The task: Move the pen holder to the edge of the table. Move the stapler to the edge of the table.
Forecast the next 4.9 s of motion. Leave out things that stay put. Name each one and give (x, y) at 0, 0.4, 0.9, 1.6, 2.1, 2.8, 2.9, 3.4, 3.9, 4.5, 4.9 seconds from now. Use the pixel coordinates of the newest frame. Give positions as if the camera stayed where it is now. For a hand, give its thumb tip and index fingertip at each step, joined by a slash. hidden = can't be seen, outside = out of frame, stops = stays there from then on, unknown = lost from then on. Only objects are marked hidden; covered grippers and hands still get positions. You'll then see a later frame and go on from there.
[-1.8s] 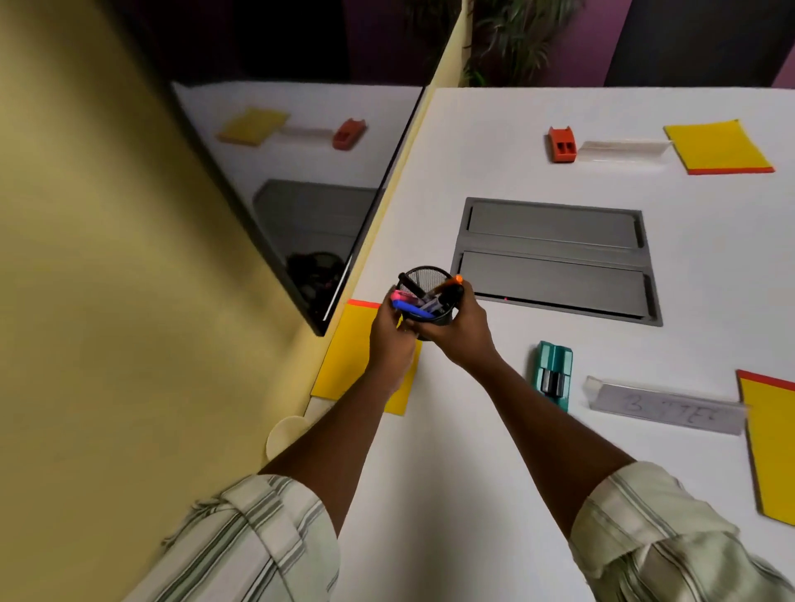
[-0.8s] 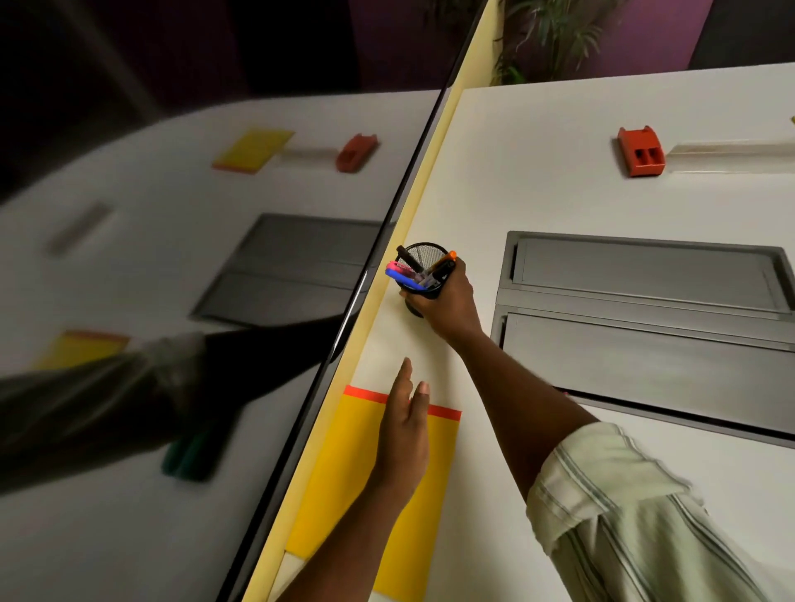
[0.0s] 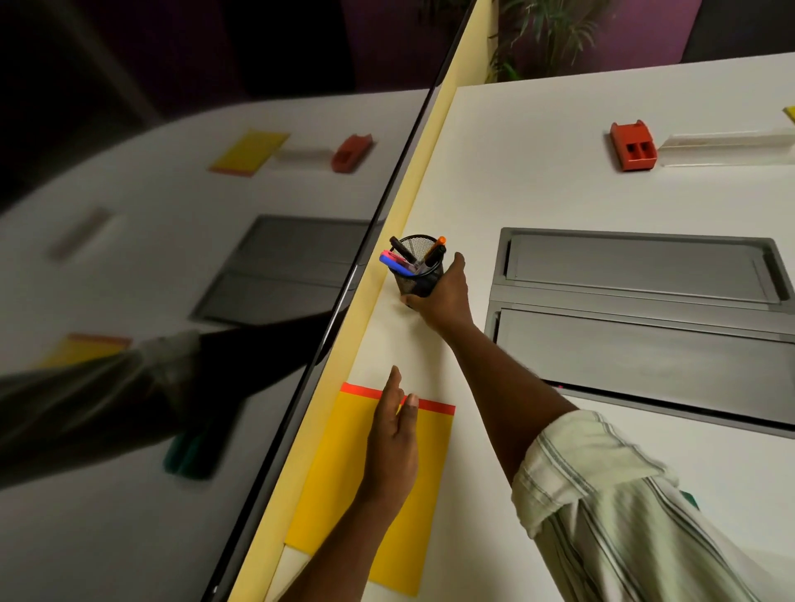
teal stapler: (689, 499) (689, 499) (689, 499) (689, 499) (645, 523) (560, 421) (512, 385) (410, 340) (392, 347) (395, 352) (399, 355)
left hand: (413, 396)/(400, 364) (448, 421)/(436, 392) (466, 493)/(455, 453) outside outside (469, 506)/(477, 505) (437, 497)/(454, 512) (380, 454)/(368, 434) (386, 451)/(366, 431) (388, 466)/(368, 445) (426, 516)/(398, 480)
right hand: (405, 301)/(451, 260) (437, 351)/(473, 311) (470, 475)/(505, 423) outside outside (551, 496)/(584, 464) (515, 458)/(539, 424) (427, 380)/(433, 338) (411, 374)/(414, 339) (432, 388)/(434, 327) (448, 466)/(468, 408)

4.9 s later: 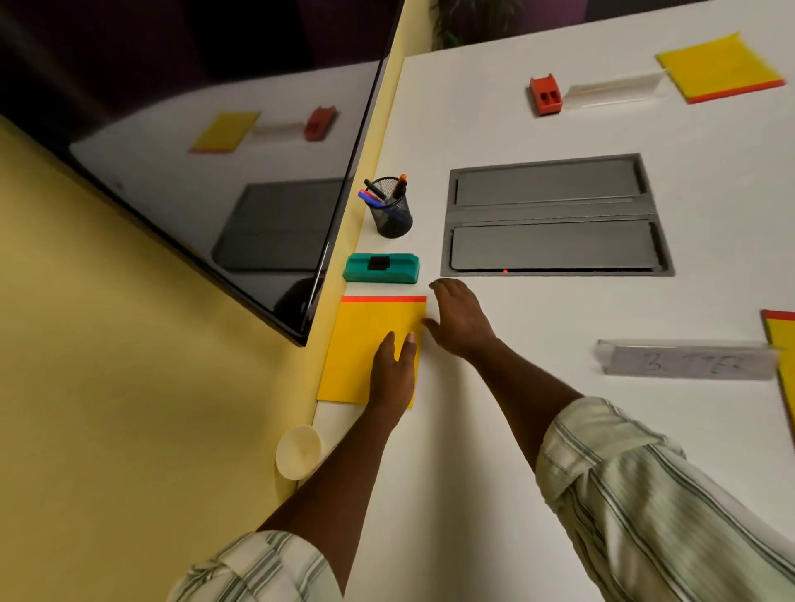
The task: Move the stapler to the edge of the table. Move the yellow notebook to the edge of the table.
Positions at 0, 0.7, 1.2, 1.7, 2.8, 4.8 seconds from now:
yellow notebook with red binding: (784, 354) (784, 354) (784, 354) outside outside (387, 342)
left hand: (410, 336)/(391, 330) (511, 405)/(486, 381) (679, 390)/(650, 402) outside/(755, 438) outside/(791, 436) (350, 370)/(348, 386)
right hand: (423, 319)/(433, 283) (573, 402)/(615, 376) (766, 416)/outside outside outside (430, 345)/(432, 357)

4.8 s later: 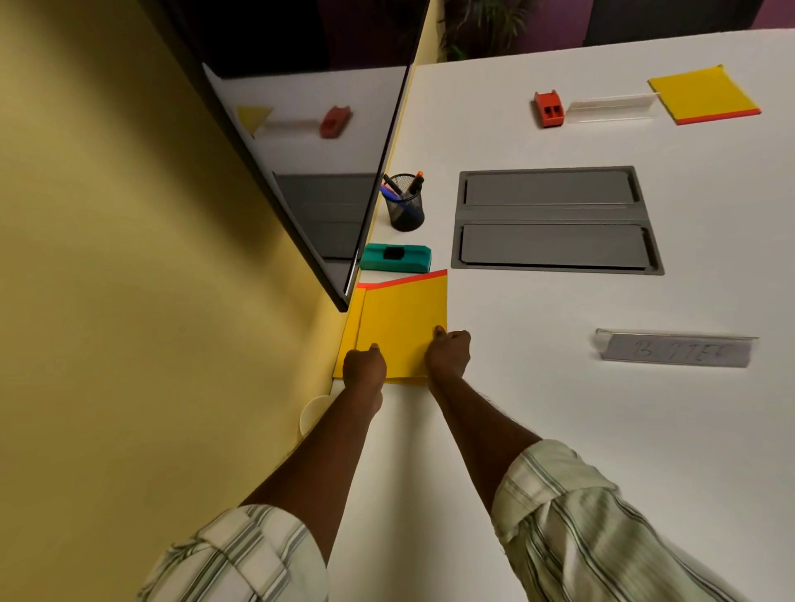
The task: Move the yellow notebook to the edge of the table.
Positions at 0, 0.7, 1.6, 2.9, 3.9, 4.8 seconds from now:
yellow notebook with red binding: (402, 325) (388, 329) (390, 331) (394, 507) hidden hidden
left hand: (372, 346)/(368, 362) (375, 350)/(370, 366) (381, 355)/(376, 375) outside/(634, 588) unknown
right hand: (444, 328)/(445, 339) (421, 364)/(428, 354) (412, 382)/(427, 370) outside unknown

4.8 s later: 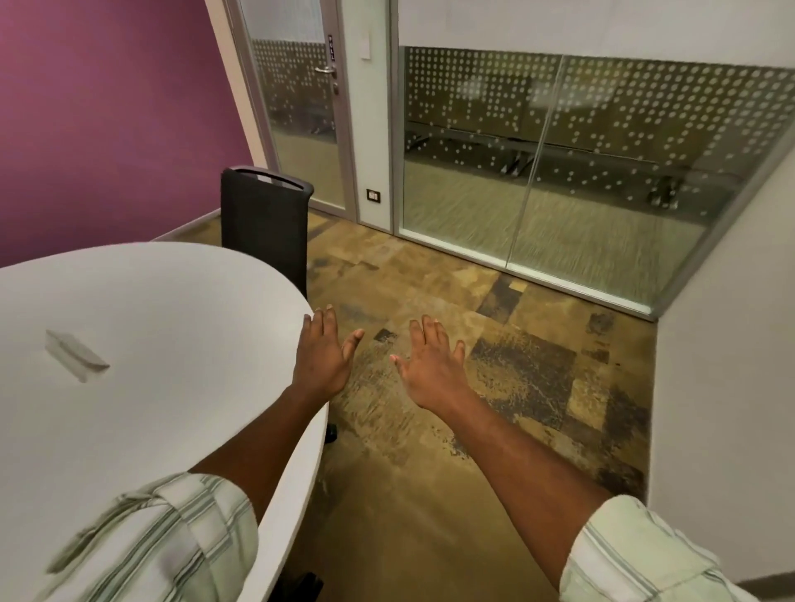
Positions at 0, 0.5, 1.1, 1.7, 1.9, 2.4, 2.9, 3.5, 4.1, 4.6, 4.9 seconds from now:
left hand: (358, 329)/(327, 307) (389, 237)/(365, 221) (379, 173)/(359, 168) (343, 143)/(327, 144) (325, 135)/(308, 137) (264, 137)/(248, 142) (199, 138)/(182, 142) (111, 141)/(94, 149) (4, 160)/outside outside outside
right hand: (394, 350)/(415, 316) (414, 232)/(428, 206) (389, 173)/(398, 158) (348, 147)/(352, 136) (331, 140)/(332, 130) (269, 137)/(267, 128) (205, 137)/(200, 130) (117, 140)/(103, 133) (15, 161)/outside outside outside

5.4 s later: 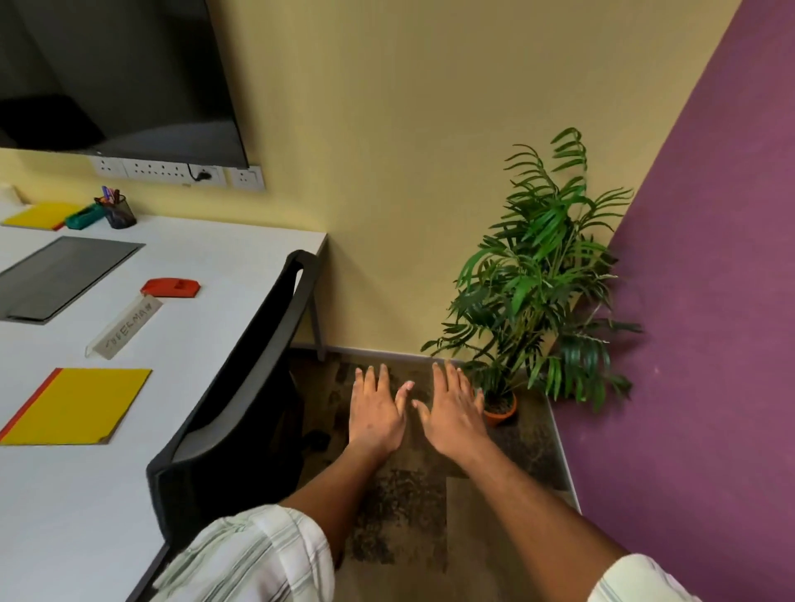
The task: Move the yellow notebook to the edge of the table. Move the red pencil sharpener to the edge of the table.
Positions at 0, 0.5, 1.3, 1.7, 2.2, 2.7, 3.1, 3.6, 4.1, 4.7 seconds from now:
red pencil sharpener: (170, 288) (170, 288) (170, 288) (170, 288) (170, 288) (170, 288) (170, 288) (164, 285) (161, 274) (162, 223)
left hand: (405, 382)/(380, 362) (387, 308)/(363, 301) (315, 227)/(296, 233) (276, 214)/(258, 219) (216, 231)/(207, 242) (197, 257)/(185, 272) (171, 268)/(166, 278) (160, 267)/(167, 269) (156, 261)/(149, 269) (154, 233)/(140, 238)
right hand: (416, 396)/(440, 359) (395, 302)/(408, 276) (332, 214)/(336, 195) (288, 209)/(290, 193) (240, 226)/(231, 212) (217, 250)/(201, 241) (173, 266)/(164, 258) (167, 288)/(165, 275) (168, 274)/(163, 263) (171, 221)/(157, 214)

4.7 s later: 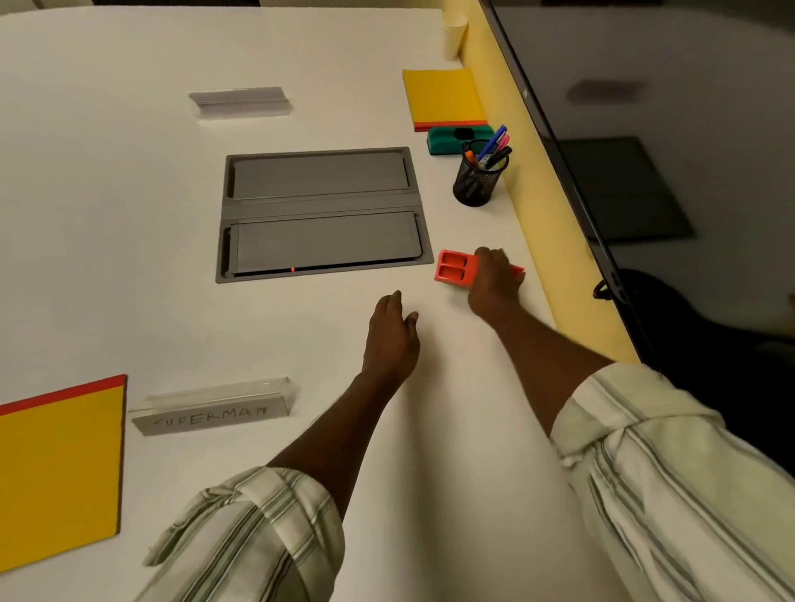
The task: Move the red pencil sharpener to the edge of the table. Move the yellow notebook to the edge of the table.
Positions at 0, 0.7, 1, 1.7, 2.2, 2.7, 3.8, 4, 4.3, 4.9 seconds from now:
red pencil sharpener: (476, 271) (493, 245) stops
yellow notebook with red binding: (52, 472) (52, 472) (52, 472) (52, 472) (52, 472) (52, 472) (66, 464) (65, 467) (55, 478) (56, 396)
left hand: (410, 313)/(396, 292) (416, 306)/(404, 280) (411, 312)/(399, 286) (402, 305)/(390, 280) (333, 317)/(315, 291) (141, 366)/(118, 348) outside outside outside outside
right hand: (481, 289)/(483, 256) (491, 264)/(492, 230) (494, 262)/(494, 230) (475, 263)/(483, 216) (373, 310)/(382, 267) (180, 369)/(188, 335) (96, 498)/(115, 490) (86, 503)/(113, 491) (81, 521)/(104, 483) (132, 456)/(133, 415)

